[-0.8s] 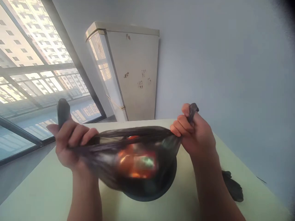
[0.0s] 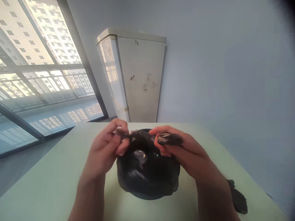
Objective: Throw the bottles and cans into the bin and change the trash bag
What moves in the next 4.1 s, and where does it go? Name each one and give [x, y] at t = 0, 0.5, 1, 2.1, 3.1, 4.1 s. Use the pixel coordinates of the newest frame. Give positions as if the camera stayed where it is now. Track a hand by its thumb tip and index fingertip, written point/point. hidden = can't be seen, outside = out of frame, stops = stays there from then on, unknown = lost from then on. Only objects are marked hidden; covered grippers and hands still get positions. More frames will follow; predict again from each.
black trash bag filled with bottles and cans: [147, 165] [149, 174] [146, 173] [149, 170] [151, 170] [149, 163]
left hand: [120, 135]/[120, 129] [147, 153]/[155, 161] [146, 146]/[146, 142] [147, 142]/[146, 158] [145, 145]/[154, 149] [130, 135]/[130, 138]
right hand: [166, 137]/[156, 134] [152, 153]/[151, 161] [145, 154]/[144, 141] [147, 142]/[147, 162] [150, 143]/[159, 133] [166, 139]/[174, 152]

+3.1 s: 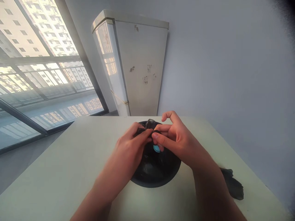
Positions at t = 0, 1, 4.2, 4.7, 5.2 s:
black trash bag filled with bottles and cans: [153, 161] [151, 154] [199, 139] stops
empty black trash bag: [232, 184] [232, 184] [232, 184] [212, 182] [198, 189]
left hand: [147, 137]/[157, 141] [131, 127]/[131, 130] unknown
right hand: [152, 134]/[162, 124] [169, 130]/[177, 143] [232, 148]/[238, 144] [213, 185]/[212, 178] [198, 190]/[196, 193]

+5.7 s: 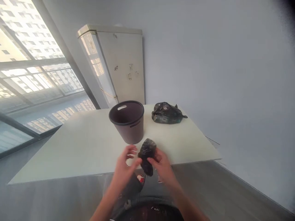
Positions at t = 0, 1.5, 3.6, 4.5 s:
empty black trash bag: [147, 156] [132, 167] [136, 193] [143, 172]
left hand: [134, 154]/[133, 151] [120, 173]/[120, 177] [97, 203]/[102, 196] [127, 151]/[130, 156]
right hand: [148, 157]/[148, 152] [151, 167]/[151, 166] unknown

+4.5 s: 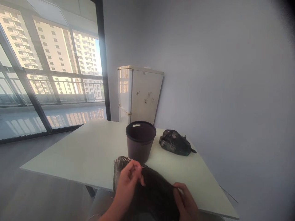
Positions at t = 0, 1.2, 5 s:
empty black trash bag: [150, 190] [118, 167] [131, 155]
left hand: [140, 163]/[140, 170] [113, 175]/[109, 163] [103, 161]/[106, 160]
right hand: [174, 187]/[172, 189] [122, 157]/[120, 158] unknown

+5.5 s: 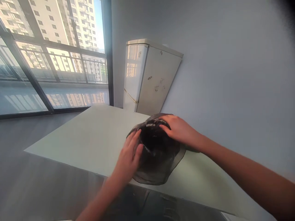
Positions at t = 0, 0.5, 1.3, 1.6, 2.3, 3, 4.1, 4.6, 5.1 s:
black trash bag filled with bottles and cans: [197, 141] [197, 141] [197, 141] [197, 141] [194, 141] [226, 190] [107, 160] [105, 151] [110, 152]
empty black trash bag: [156, 150] [156, 150] [155, 143] [154, 140] [153, 131] [163, 125] stops
purple plastic bin: [154, 157] [156, 154] [154, 151] [154, 147] [152, 136] [162, 127] stops
left hand: [141, 145]/[141, 131] [136, 149]/[138, 144] [141, 159]/[133, 139] [143, 159]/[131, 139] [152, 154]/[140, 140] [173, 174]/[174, 163] [81, 162]/[84, 162] [68, 148]/[69, 148] [87, 147]/[86, 146]
right hand: [159, 125]/[155, 123] [177, 125]/[171, 130] [183, 147]/[179, 136] [191, 144]/[191, 139] [207, 144]/[206, 144] [222, 186]/[223, 182] [125, 130]/[129, 134] [126, 125]/[127, 125] [122, 132]/[118, 130]

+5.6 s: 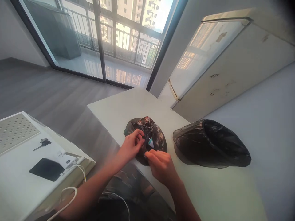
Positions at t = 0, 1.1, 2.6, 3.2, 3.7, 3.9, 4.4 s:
black trash bag filled with bottles and cans: [147, 138] [162, 155] [167, 152] [165, 152] [167, 156] [167, 156] [169, 150]
empty black trash bag: [212, 144] [212, 144] [254, 166] [272, 178] stops
purple plastic bin: [208, 144] [208, 144] [248, 168] [263, 177] stops
clear water bottle with teal cap: [150, 142] [166, 152] [168, 144] [162, 140] [190, 145] [157, 145] [140, 98]
left hand: [145, 139]/[144, 138] [149, 153]/[148, 146] [142, 141]/[145, 138] [140, 142]/[146, 134] [146, 145]/[146, 134] [161, 157]/[156, 142] [144, 105]/[138, 98]
right hand: [151, 156]/[145, 160] [165, 156]/[167, 144] [251, 163]/[256, 166] [165, 147]/[165, 142] [185, 159]/[194, 148] [155, 164]/[158, 148] [168, 157]/[166, 162]

